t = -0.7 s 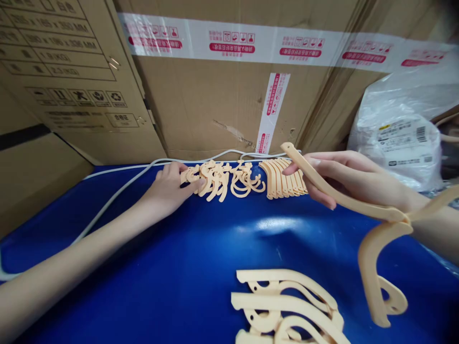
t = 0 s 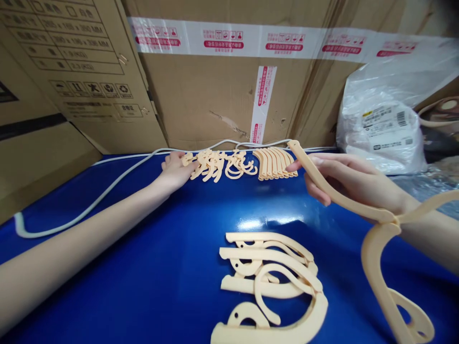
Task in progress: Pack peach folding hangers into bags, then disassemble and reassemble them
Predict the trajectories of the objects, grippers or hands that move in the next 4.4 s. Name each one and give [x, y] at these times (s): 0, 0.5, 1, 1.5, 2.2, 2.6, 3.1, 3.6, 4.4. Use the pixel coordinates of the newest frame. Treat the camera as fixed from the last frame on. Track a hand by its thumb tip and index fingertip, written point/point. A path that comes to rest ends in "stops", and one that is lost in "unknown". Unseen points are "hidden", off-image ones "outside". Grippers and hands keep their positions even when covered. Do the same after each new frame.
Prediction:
peach folding hanger: [380, 225] [380, 220] [346, 206] [263, 149] [231, 170] [232, 172] [225, 176] [228, 183] [201, 171]
curved peach hanger arm: hidden hidden hidden hidden hidden [260, 154] [295, 156] [294, 153] [291, 146]
left hand: [197, 162]/[186, 156] [197, 167]/[193, 151] [200, 157]/[193, 145] [241, 165]/[241, 171] [251, 186]/[251, 169] [239, 196]/[237, 183] [245, 170]/[238, 178] [251, 175]/[246, 178] [232, 156]/[217, 170]
right hand: [302, 162]/[290, 175] [319, 159]/[303, 172] [331, 158]/[327, 159] [297, 120]/[307, 118] [265, 162]/[262, 159] [264, 156]/[260, 168] [286, 150]/[288, 144] unknown

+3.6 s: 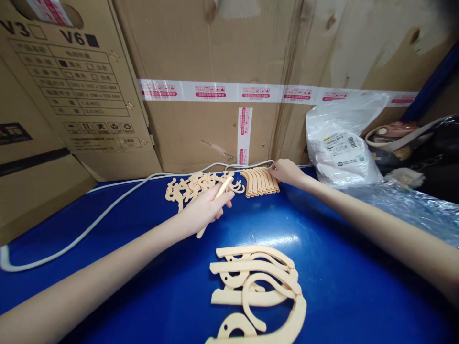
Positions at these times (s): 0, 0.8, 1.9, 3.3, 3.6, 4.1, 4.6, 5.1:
peach folding hanger: [217, 201] [194, 193] [239, 162] [244, 139] [232, 161] [261, 169] [257, 161] [246, 174]
small peach hanger clip: hidden hidden hidden hidden hidden [221, 155] [181, 180] [187, 176]
left hand: [236, 193]/[232, 196] [218, 178]/[208, 191] [225, 139]/[219, 164] [233, 142]/[240, 162] [230, 156]/[228, 168] [222, 157]/[219, 170] [194, 171]/[190, 173] [197, 162]/[192, 165]

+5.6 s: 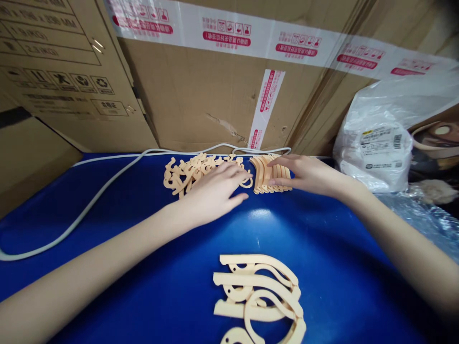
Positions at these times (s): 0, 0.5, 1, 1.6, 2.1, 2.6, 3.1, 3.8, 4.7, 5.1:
peach folding hanger: [265, 312] [265, 312] [265, 312] [265, 312] [268, 308] [270, 290] [279, 240] [343, 212] [308, 204] [226, 163]
small peach hanger clip: hidden hidden hidden hidden hidden hidden [213, 215] [173, 168] [174, 179] hidden
left hand: [245, 195]/[249, 179] [260, 199]/[261, 176] [259, 194]/[260, 177] [234, 272]/[237, 248] [222, 292]/[238, 262] [224, 245]/[223, 261] [235, 186]/[234, 196] [178, 157]/[170, 165] [185, 163]/[179, 154] [236, 176]/[233, 177]
right hand: [269, 182]/[267, 167] [266, 189]/[262, 170] [263, 192]/[261, 169] [262, 192]/[261, 167] [260, 192]/[260, 165] [253, 194]/[251, 183] [246, 193]/[242, 184] [267, 166]/[253, 167] [290, 155]/[284, 148] [272, 159]/[283, 158]

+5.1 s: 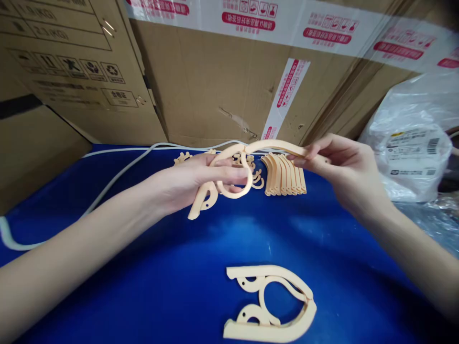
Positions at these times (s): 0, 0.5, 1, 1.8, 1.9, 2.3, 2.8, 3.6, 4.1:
peach folding hanger: [240, 162] [237, 183] [231, 179] [222, 183] [222, 183] [232, 185] [250, 202] [344, 203] [346, 199]
curved peach hanger arm: hidden hidden [309, 165] [285, 172] [285, 172] [286, 172] [291, 171] hidden hidden
left hand: [258, 179]/[252, 179] [262, 201]/[266, 190] [252, 189]/[239, 188] [256, 157]/[235, 174] [256, 157]/[235, 175] [270, 192]/[237, 179] [260, 174]/[242, 191] [244, 160]/[235, 180] [261, 162]/[252, 169]
right hand: [296, 161]/[309, 161] [280, 180]/[271, 172] [295, 151]/[291, 160] [285, 157]/[283, 155] [284, 157]/[282, 155] [285, 153]/[279, 158] [256, 203]/[258, 213] [300, 154]/[293, 172] [308, 149]/[297, 161]

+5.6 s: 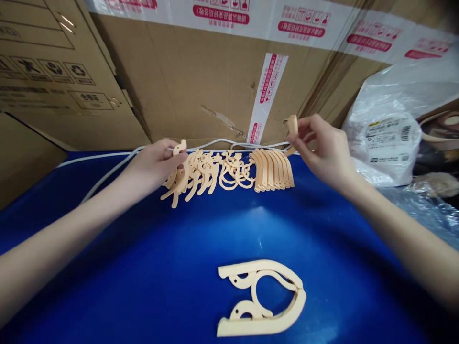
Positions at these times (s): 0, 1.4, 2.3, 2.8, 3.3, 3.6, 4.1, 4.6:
peach folding hanger: [263, 298] [264, 285] [294, 237] [315, 204] [230, 184] [222, 182] [222, 192] [229, 171]
small peach hanger clip: [179, 167] [167, 177] hidden hidden hidden hidden hidden hidden
left hand: [191, 156]/[189, 156] [235, 239]/[233, 219] [186, 154]/[185, 171] [212, 163]/[213, 179] [234, 199]/[241, 176] [239, 191]/[244, 183] [236, 204]/[237, 206] [237, 186]/[244, 180]
right hand: [290, 136]/[292, 136] [243, 254]/[244, 254] unknown

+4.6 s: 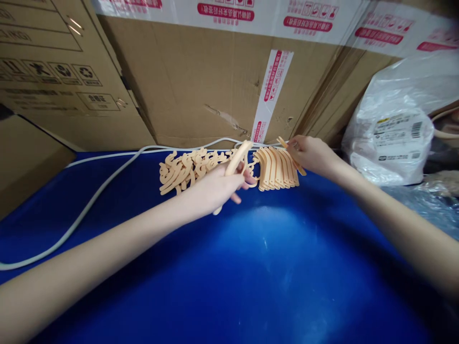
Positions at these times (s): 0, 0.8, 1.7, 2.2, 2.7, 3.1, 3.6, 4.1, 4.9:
peach folding hanger: [234, 170] [258, 162] [267, 166] [296, 167] [343, 183] [340, 185] [262, 149] [255, 172] [301, 149]
curved peach hanger arm: [292, 157] [293, 167] hidden hidden [295, 167] stops
peach hanger hook: hidden hidden hidden hidden [246, 149] [236, 170] hidden hidden [238, 170]
left hand: [243, 185]/[250, 178] [268, 169]/[270, 167] [266, 128]/[255, 159] [247, 146]/[227, 167] [246, 146]/[237, 163] [241, 166]/[227, 175] [257, 158]/[263, 184] [249, 172]/[247, 187] [212, 156]/[207, 153]
right hand: [285, 148]/[287, 155] [284, 152]/[283, 157] [258, 156]/[260, 170] [278, 150]/[283, 154] [295, 127]/[285, 143] [295, 126]/[282, 129] [304, 129]/[315, 122] [260, 177]/[262, 179] [299, 150]/[300, 149]

